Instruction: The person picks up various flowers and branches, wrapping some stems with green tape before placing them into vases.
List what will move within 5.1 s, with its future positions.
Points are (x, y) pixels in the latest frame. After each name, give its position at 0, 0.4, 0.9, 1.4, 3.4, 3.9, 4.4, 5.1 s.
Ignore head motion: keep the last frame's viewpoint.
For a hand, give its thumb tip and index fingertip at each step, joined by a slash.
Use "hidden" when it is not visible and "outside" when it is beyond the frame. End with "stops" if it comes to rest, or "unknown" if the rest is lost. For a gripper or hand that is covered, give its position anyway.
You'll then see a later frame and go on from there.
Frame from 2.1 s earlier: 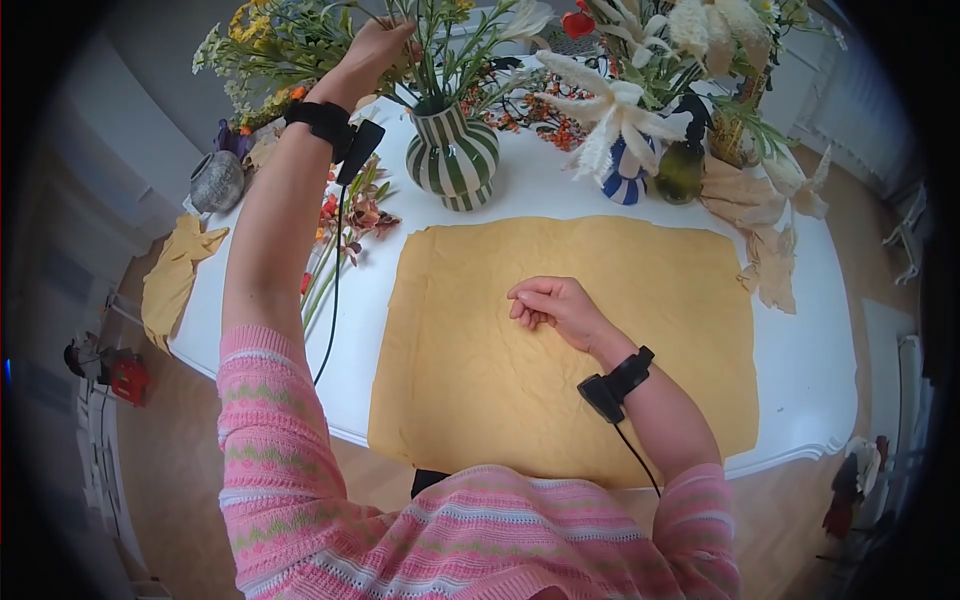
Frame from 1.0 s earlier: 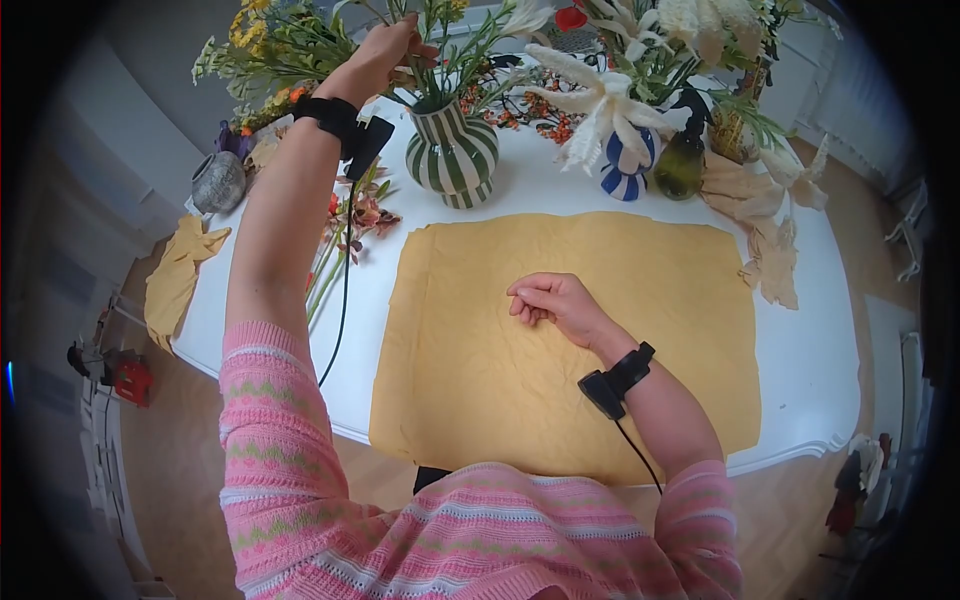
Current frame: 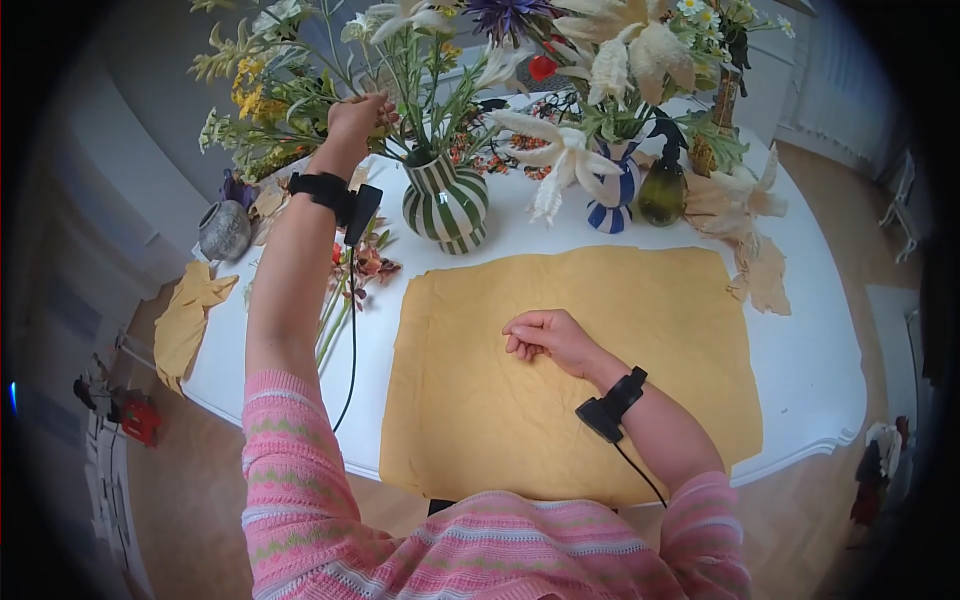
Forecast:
pale yellow flower branch with grey-green leaves: (318, 63) (314, 69) (297, 79) (296, 93) (256, 118) (249, 135) (256, 109) (237, 137)
left hand: (386, 93)/(385, 99) (392, 99)/(395, 108) (386, 97)/(388, 105) (389, 109)/(392, 118) (388, 123)/(392, 127) (387, 127)/(390, 131) (383, 121)/(384, 127) (380, 126)/(380, 131)

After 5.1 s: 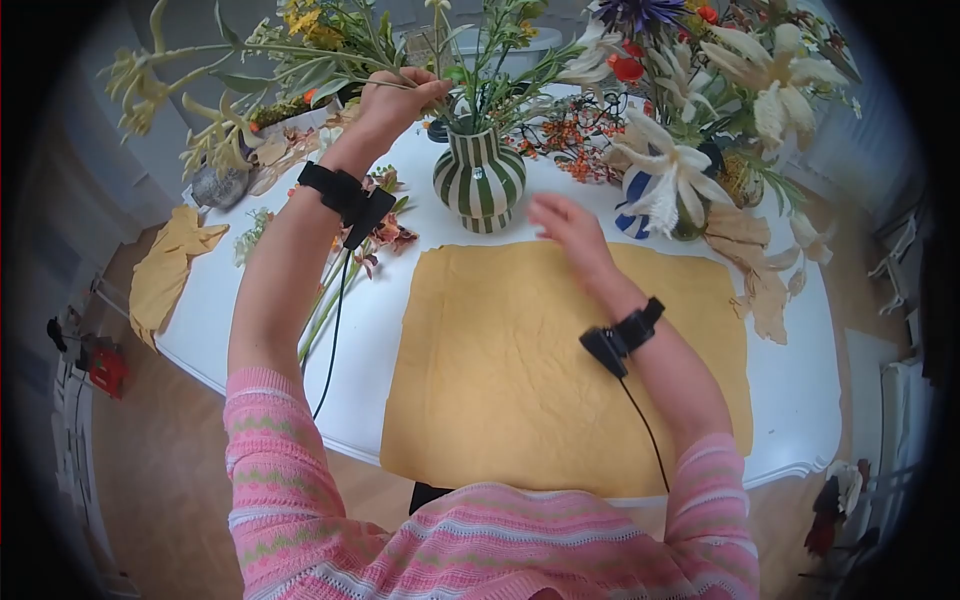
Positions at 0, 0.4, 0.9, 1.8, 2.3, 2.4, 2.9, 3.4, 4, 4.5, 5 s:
pale yellow flower branch with grey-green leaves: (278, 63) (268, 77) (298, 51) (335, 39) (354, 37) (354, 37) (309, 50) (275, 104) (314, 44) (307, 66) (278, 157)
bunch of white and yellow flowers with green foliage: (492, 57) (492, 57) (492, 57) (492, 57) (482, 30) (474, 29) (468, 30) (462, 31) (448, 26) (452, 31) (434, 67)
left hand: (445, 85)/(442, 90) (442, 88)/(439, 94) (437, 78)/(437, 82) (431, 60)/(430, 67) (443, 70)/(436, 75) (441, 73)/(434, 77) (429, 76)/(428, 79) (422, 86)/(411, 98) (429, 78)/(439, 83) (428, 84)/(439, 90) (418, 114)/(427, 112)
right hand: (534, 209)/(530, 203) (471, 89)/(470, 97) (465, 97)/(467, 98) (467, 102)/(469, 102) (460, 104)/(460, 97) (461, 104)/(459, 99) (462, 107)/(463, 101) (472, 111)/(469, 106) (466, 115)/(462, 112) (467, 113)/(465, 117) (472, 125)/(482, 121)

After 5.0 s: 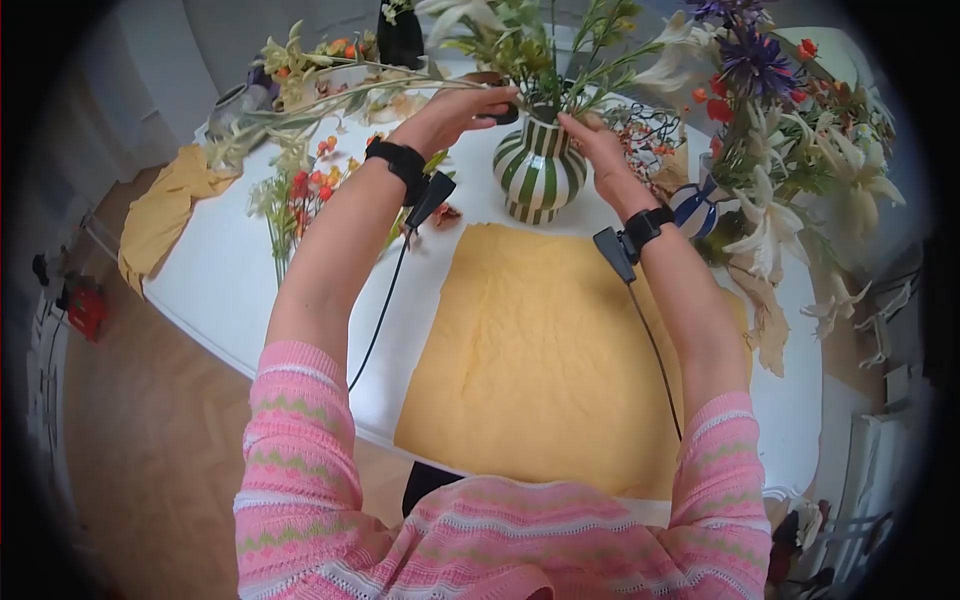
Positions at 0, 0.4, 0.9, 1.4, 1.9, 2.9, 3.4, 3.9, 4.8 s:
pale yellow flower branch with grey-green leaves: (342, 99) (337, 131) (351, 113) (484, 9) outside outside outside outside outside
bunch of white and yellow flowers with green foliage: (558, 42) (558, 42) (558, 42) (586, 55) (588, 50) (582, 47) (583, 34) stops
left hand: (512, 91)/(513, 92) (501, 100)/(503, 100) (490, 87)/(496, 91) (516, 53)/(520, 64) (514, 60)/(522, 64) (514, 39)/(525, 41) (514, 29)/(522, 33) (517, 19)/(521, 19) (486, 16)/(491, 17)
right hand: (561, 117)/(563, 114) (562, 127)/(575, 120) (575, 121)/(584, 113) (576, 109)/(577, 116) (547, 88)/(558, 75) (538, 78)/(536, 63) (547, 63)/(543, 55) (550, 54)/(545, 46) (562, 57)/(554, 50)

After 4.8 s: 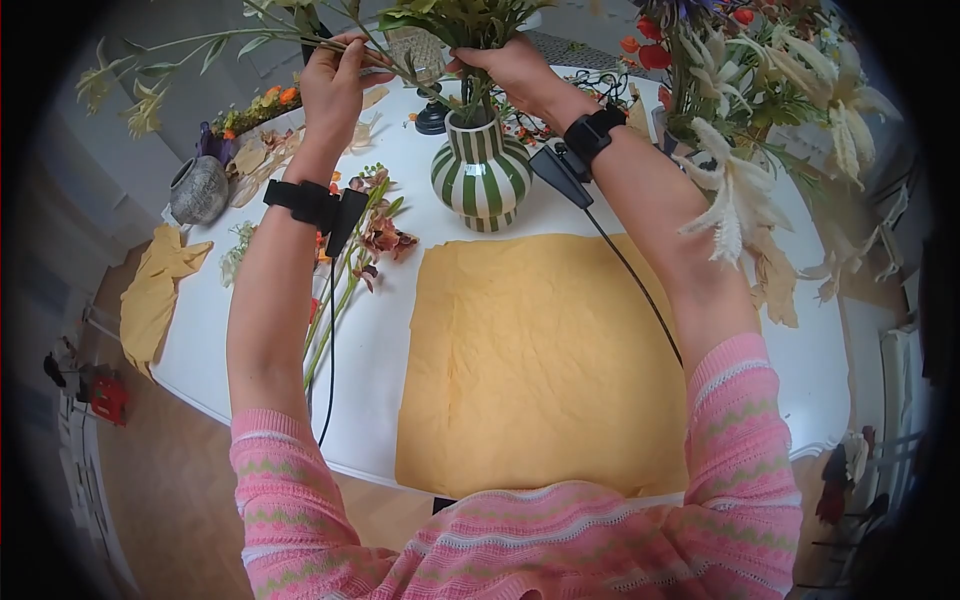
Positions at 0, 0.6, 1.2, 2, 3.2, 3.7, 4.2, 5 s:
pale yellow flower branch with grey-green leaves: (247, 36) (237, 33) (355, 26) (316, 68) (348, 68) stops
bunch of white and yellow flowers with green foliage: (473, 18) (474, 23) (473, 32) (497, 7) (487, 3) (483, 26) stops
orange-pink lily stem with green buds: (354, 255) (354, 255) (354, 255) (354, 255) (354, 255) (354, 255) (354, 255) (311, 363)
left hand: (357, 42)/(367, 39) (338, 38)/(349, 36) (441, 85)/(442, 91) (453, 113)/(440, 103) (467, 143)/(415, 109) (415, 198)/(391, 167) (327, 320)/(323, 312) (322, 289)/(331, 290)
right hand: (457, 52)/(449, 47) (457, 62)/(453, 54) (459, 88)/(459, 80) (477, 95)/(482, 71) (478, 96)/(473, 101) (523, 166)/(521, 154) (549, 318)/(534, 307) (545, 330)/(530, 328)

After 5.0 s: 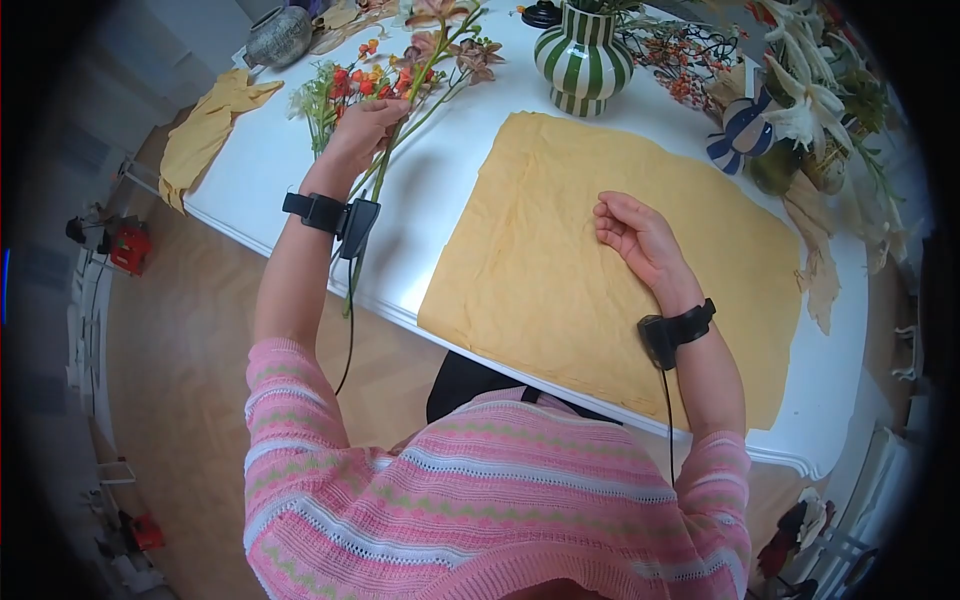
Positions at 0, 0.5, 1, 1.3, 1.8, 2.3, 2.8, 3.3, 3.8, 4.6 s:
orange-pink lily stem with green buds: (405, 108) (456, 82) (467, 70) (455, 71) (441, 67) outside hidden outside outside outside
left hand: (406, 106)/(413, 111) (456, 67)/(464, 69) (482, 86)/(479, 76) (482, 108)/(482, 90) (492, 129)/(496, 111) (485, 26)/(487, 9) unknown
right hand: (616, 202)/(602, 199) (589, 223)/(572, 215) (580, 241)/(564, 240) (583, 242)/(565, 242) (585, 246)/(566, 243) (602, 220)/(580, 205) (599, 220)/(577, 212) (598, 221)/(576, 216) (595, 224)/(576, 218) (592, 229)/(574, 221)

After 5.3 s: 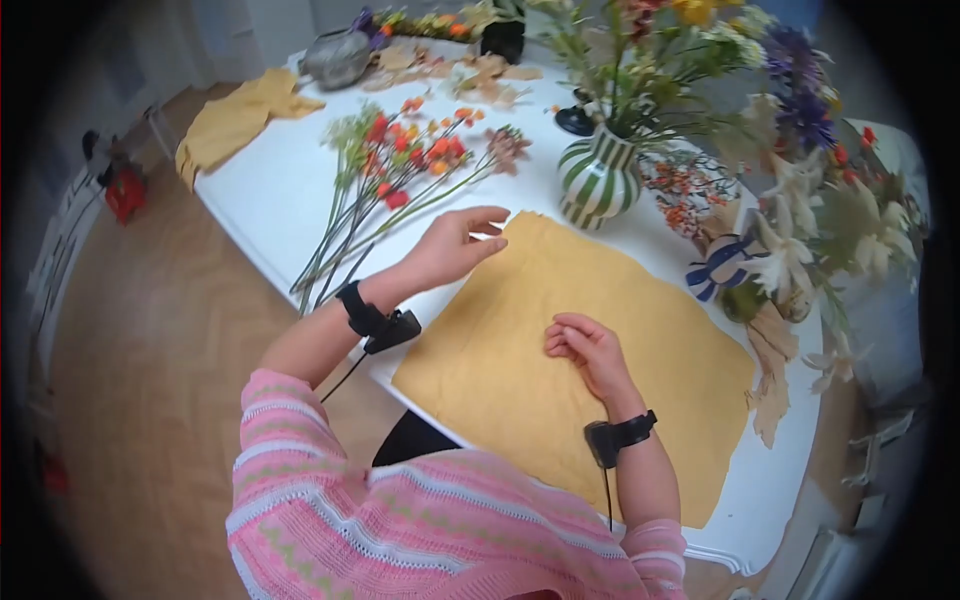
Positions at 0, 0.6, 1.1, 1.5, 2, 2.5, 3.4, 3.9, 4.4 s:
forked green stem with dusty brown flowers: (420, 202) (420, 202) (414, 226) (401, 175) (432, 181) (535, 217) (545, 235) (553, 243) (559, 243)
left hand: (501, 242)/(502, 215) (369, 263)/(361, 243) (370, 256)/(371, 249) (375, 224)/(381, 224) (438, 232)/(447, 221) (561, 284)/(557, 276) (546, 276)/(553, 262) (556, 288)/(554, 266) (559, 293)/(554, 266)

